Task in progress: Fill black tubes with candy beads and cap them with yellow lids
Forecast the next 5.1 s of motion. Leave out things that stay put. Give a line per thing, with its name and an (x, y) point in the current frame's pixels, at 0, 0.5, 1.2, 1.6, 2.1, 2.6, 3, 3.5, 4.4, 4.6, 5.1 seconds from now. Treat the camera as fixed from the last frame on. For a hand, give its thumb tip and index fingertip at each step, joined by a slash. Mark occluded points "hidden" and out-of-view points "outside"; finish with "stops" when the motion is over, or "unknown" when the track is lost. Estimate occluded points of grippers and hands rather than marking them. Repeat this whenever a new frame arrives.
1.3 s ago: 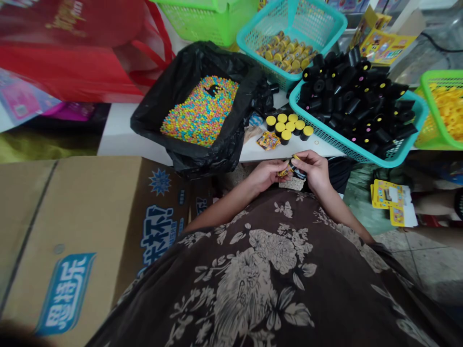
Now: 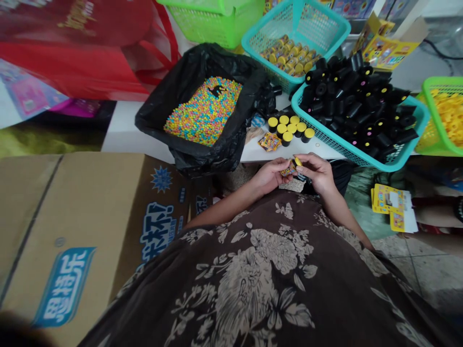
colorful printed label: (289, 169) (288, 171) (286, 172) (289, 158) (296, 155) (299, 155) (297, 156) hidden hidden hidden hidden
left hand: (294, 162)/(290, 166) (294, 158)/(290, 165) (290, 153)/(289, 162) (293, 158)/(290, 153) (296, 151)/(294, 155) (300, 151)/(297, 158) (304, 152)/(297, 157) (298, 46)/(288, 40) (312, 15)/(309, 35) (292, 85)/(285, 94) (269, 137)/(263, 141)
right hand: (295, 169)/(293, 159) (290, 169)/(289, 159) (288, 170)/(293, 165) (292, 169)/(292, 155) (297, 167)/(295, 155) (299, 166)/(296, 159) (302, 166)/(300, 158) (297, 156)/(296, 154) stops

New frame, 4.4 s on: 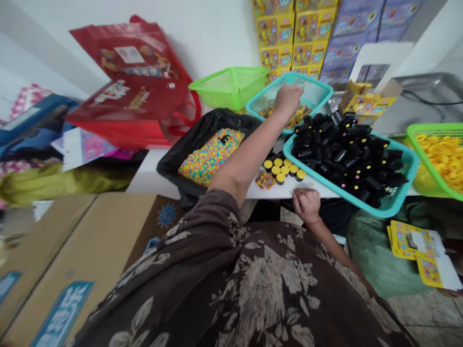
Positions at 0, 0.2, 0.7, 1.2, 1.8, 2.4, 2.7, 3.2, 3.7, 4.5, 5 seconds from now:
black tube with yellow lid: (281, 179) (281, 179) (281, 179) (281, 179) (281, 179) (284, 178) (282, 187) (277, 199) (276, 200) (277, 205) (277, 206)
colorful printed label: hidden hidden hidden (268, 180) (270, 198) (267, 195) (265, 198) (270, 203) (273, 208) (273, 213) (272, 208)
left hand: (297, 89)/(297, 101) (283, 138)/(278, 145) (267, 177)/(261, 182) (263, 173)/(264, 178) (269, 190)/(268, 196) (271, 199)/(265, 201) (269, 204)/(264, 202) (276, 208)/(273, 202) (276, 205)/(276, 201) (279, 207)/(275, 204) (284, 215)/(275, 206)
right hand: (294, 196)/(292, 193) (294, 196)/(293, 193) (292, 194)/(291, 195) (258, 201)/(257, 187) (271, 197)/(276, 195) (278, 180)/(284, 176) (279, 183)/(288, 182) (275, 194)/(284, 193) (271, 197)/(282, 194) (277, 199)/(283, 198) (274, 205)/(280, 203)

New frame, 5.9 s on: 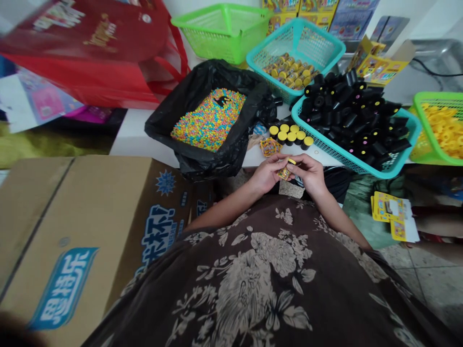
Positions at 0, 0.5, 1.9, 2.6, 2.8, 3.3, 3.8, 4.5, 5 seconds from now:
black tube with yellow lid: (290, 166) (295, 165) (291, 166) (293, 166) (290, 167) (292, 166) (294, 165) (299, 153) hidden
colorful printed label: (284, 173) (287, 170) (291, 157) (292, 157) (292, 156) (291, 157) (293, 159) hidden hidden
left hand: (292, 160)/(289, 159) (292, 157)/(289, 157) (291, 151)/(292, 158) (294, 153)/(293, 159) (292, 152)/(291, 159) (292, 152)/(290, 156) (297, 154)/(294, 162) (311, 140)/(301, 145) (299, 69)/(292, 59)
right hand: (286, 167)/(288, 162) (288, 168)/(291, 159) (290, 165)/(286, 157) (294, 165)/(291, 160) (294, 167)/(289, 161) (292, 166)/(290, 160) (295, 165)/(293, 163) (307, 160)/(306, 153) (298, 162)/(294, 158)

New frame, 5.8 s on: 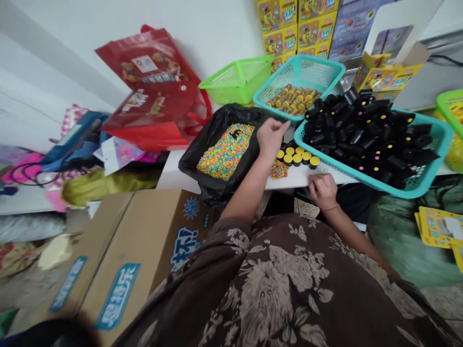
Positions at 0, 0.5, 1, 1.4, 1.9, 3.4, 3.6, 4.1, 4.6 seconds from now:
black tube with yellow lid: (313, 163) (313, 163) (313, 163) (313, 163) (313, 163) (299, 184) stops
colorful printed label: hidden hidden hidden hidden hidden (290, 184) (290, 185) (291, 195) (292, 196)
colorful printed label: hidden hidden (281, 171) (292, 178) (294, 180) hidden hidden hidden hidden
left hand: (287, 123)/(281, 132) (275, 164)/(271, 168) (268, 164)/(268, 170) (274, 166)/(278, 169) (270, 168)/(272, 163) (299, 196)/(294, 193) (298, 195)/(295, 190) stops
right hand: (310, 182)/(306, 181) (283, 189)/(278, 181) (284, 181)/(284, 172) (294, 171)/(299, 175) (296, 168)/(301, 172) (295, 182)/(300, 182) stops

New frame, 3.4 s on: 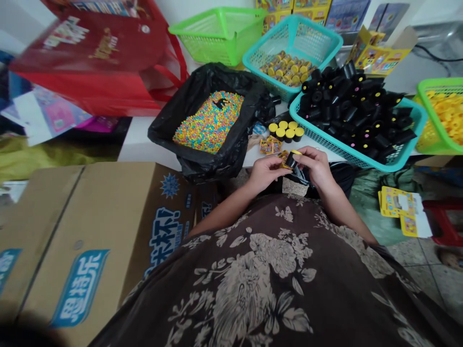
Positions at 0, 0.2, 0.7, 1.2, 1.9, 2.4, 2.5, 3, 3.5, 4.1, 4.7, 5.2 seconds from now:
black tube with yellow lid: (293, 158) (293, 160) (290, 159) (291, 159) (290, 162) (287, 162) (290, 161) (293, 164) (295, 162) (303, 160) (307, 163) (300, 166)
colorful printed label: (283, 159) (283, 161) (284, 171) (285, 172) (284, 171) (284, 169) (285, 169) (287, 169) (291, 156) (301, 150) (306, 154) (302, 155)
left hand: (291, 172)/(286, 169) (291, 171)/(287, 166) (292, 168)/(287, 164) (293, 167)/(286, 166) (292, 159)/(288, 162) (292, 159)/(288, 161) (292, 158)/(287, 159) (293, 154)/(285, 156) (293, 153)/(295, 153) (297, 152)/(302, 147) (303, 150)/(305, 149) (303, 151)/(301, 154)
right hand: (291, 156)/(293, 157) (289, 157)/(294, 159) (286, 156)/(292, 157) (287, 155)/(293, 157) (285, 165)/(290, 160) (291, 158)/(291, 157) (293, 154)/(292, 157) (287, 163)/(288, 161) (295, 162)/(294, 153) (296, 163)/(301, 148) (304, 164)/(306, 151) (301, 166)/(298, 156)

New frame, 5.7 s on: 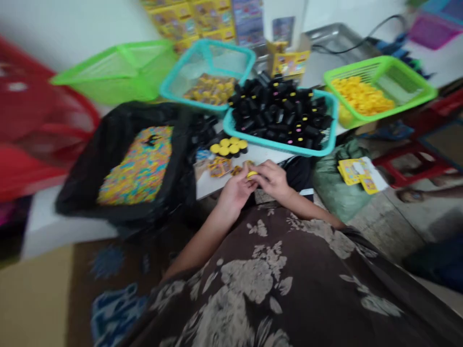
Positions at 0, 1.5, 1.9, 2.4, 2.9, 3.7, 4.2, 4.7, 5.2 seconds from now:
black tube with yellow lid: (242, 147) (242, 147) (242, 147) (242, 147) (242, 147) (242, 147) (242, 147) (245, 158) (237, 175)
colorful printed label: hidden (236, 174) (236, 174) (236, 174) (236, 174) (241, 181) (232, 184) (228, 187) (232, 189)
left hand: (250, 165)/(249, 168) (207, 83)/(201, 76) (219, 82)/(210, 82) (213, 74)/(209, 73) unknown
right hand: (251, 176)/(245, 170) (252, 173)/(248, 169) (252, 173)/(248, 168) (252, 172)/(248, 169) (254, 173)/(250, 169) (252, 180)/(242, 180) (247, 156)/(245, 143) (240, 160)/(246, 153) (234, 178)/(240, 168)

